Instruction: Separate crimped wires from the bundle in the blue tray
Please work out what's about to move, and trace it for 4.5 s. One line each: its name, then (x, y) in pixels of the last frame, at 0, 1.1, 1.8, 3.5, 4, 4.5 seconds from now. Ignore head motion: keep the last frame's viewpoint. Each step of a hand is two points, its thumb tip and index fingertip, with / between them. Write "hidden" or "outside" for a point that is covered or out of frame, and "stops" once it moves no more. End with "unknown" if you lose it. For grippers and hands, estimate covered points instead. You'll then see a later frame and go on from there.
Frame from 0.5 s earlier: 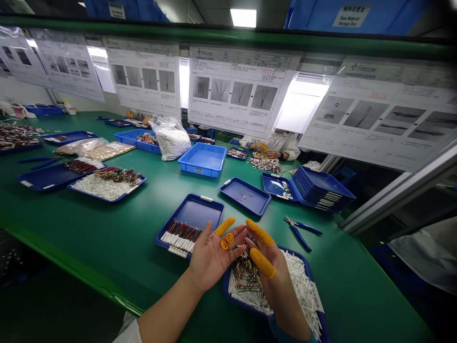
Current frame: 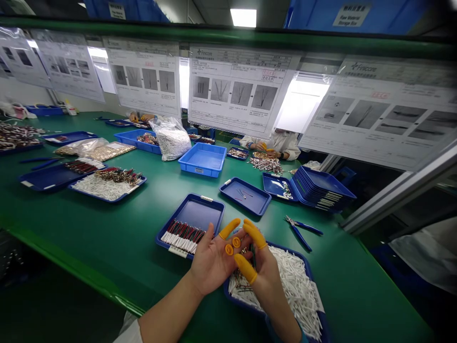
left hand: (214, 222)/(239, 221) (222, 228)/(236, 231) (224, 228)/(230, 244) outside/(307, 331) outside/(294, 318) outside/(309, 334)
right hand: (241, 253)/(245, 227) (284, 239)/(260, 216) (227, 253)/(233, 228) unknown

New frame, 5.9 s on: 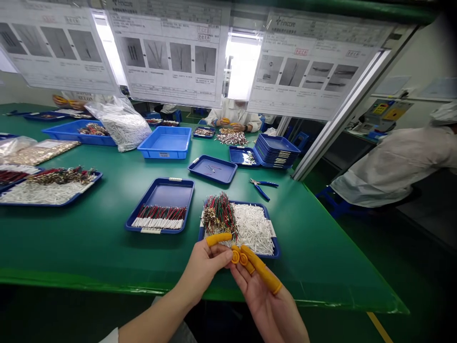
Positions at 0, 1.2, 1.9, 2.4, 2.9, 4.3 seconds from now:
rolled orange finger cot: (235, 256) (240, 266) (242, 285) (244, 285) (240, 291) (238, 294)
rolled orange finger cot: (243, 258) (251, 275) hidden hidden hidden hidden
left hand: (236, 252)/(233, 240) (241, 260)/(239, 251) (244, 281)/(244, 271) (248, 287)/(241, 278) (236, 289)/(241, 286) (231, 290)/(242, 289)
right hand: (262, 262)/(249, 247) (262, 273)/(250, 258) (244, 286)/(242, 276) (244, 284)/(241, 274) (244, 292)/(235, 284) (237, 297)/(233, 309)

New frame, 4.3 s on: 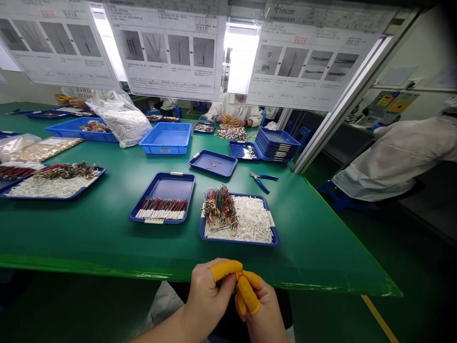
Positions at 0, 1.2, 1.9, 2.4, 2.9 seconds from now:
rolled orange finger cot: (238, 275) (238, 290) hidden hidden hidden
left hand: (231, 272)/(241, 271) (234, 281)/(234, 246) (241, 279)/(235, 241) (238, 285)/(235, 240) (244, 286)/(238, 239)
right hand: (237, 278)/(234, 291) (229, 299)/(225, 285) (232, 296)/(226, 278) (214, 315)/(217, 295) (214, 315)/(221, 305)

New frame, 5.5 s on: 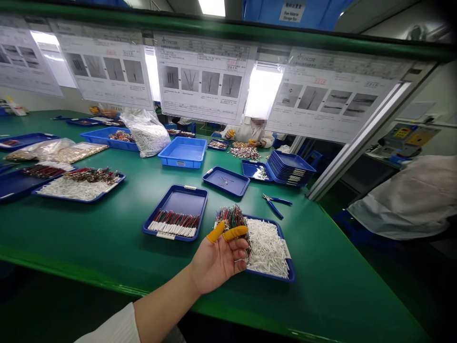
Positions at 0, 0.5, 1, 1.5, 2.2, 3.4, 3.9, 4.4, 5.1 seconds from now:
blue-handled cutting pliers: (273, 203) (273, 203) (272, 199) (298, 207) (262, 259) (259, 277) (268, 285) (282, 288) (283, 311)
left hand: (225, 225)/(245, 231) (239, 226)/(238, 200) (232, 223)/(230, 199) (230, 223)/(230, 201) (230, 249)/(239, 241) (240, 271)/(264, 243) (240, 274)/(264, 248) (259, 296)/(249, 287) (262, 329)/(247, 313)

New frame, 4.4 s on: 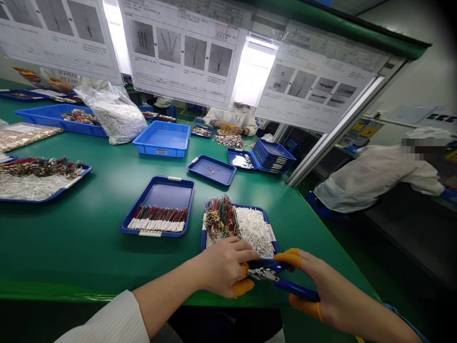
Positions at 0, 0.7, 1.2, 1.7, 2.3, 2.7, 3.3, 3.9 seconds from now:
blue-handled cutting pliers: (275, 274) (277, 292) (272, 290) (274, 286) (277, 289) (276, 290) (275, 294) (280, 296)
left hand: (254, 284)/(242, 276) (256, 313)/(241, 300) (256, 332)/(240, 307) (254, 338)/(236, 306) (249, 335)/(238, 308) (255, 340)/(237, 309) outside/(233, 308) outside/(236, 308)
right hand: (291, 294)/(274, 259) (297, 323)/(270, 281) (289, 328)/(272, 310) (299, 333)/(271, 311) (301, 335)/(273, 309) (300, 337)/(272, 309) (296, 341)/(270, 310) outside/(276, 319)

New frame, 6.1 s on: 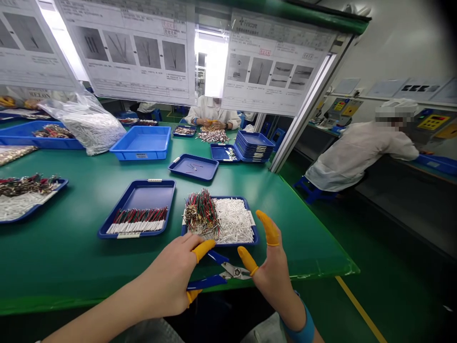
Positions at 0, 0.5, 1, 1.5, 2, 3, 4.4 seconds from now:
blue-handled cutting pliers: (222, 272) (220, 280) (219, 280) (217, 291) (214, 296) (209, 281) (206, 296)
left hand: (197, 287)/(215, 247) (196, 295)/(217, 254) (194, 293)/(215, 255) (193, 305)/(218, 263) (189, 309)/(214, 274) (183, 294)/(203, 264) (186, 317)/(200, 283)
right hand: (247, 246)/(259, 215) (247, 254)/(251, 223) (246, 257)/(252, 225) (243, 268)/(245, 233) (237, 276)/(234, 239) (236, 275)/(226, 241) (237, 280)/(226, 244)

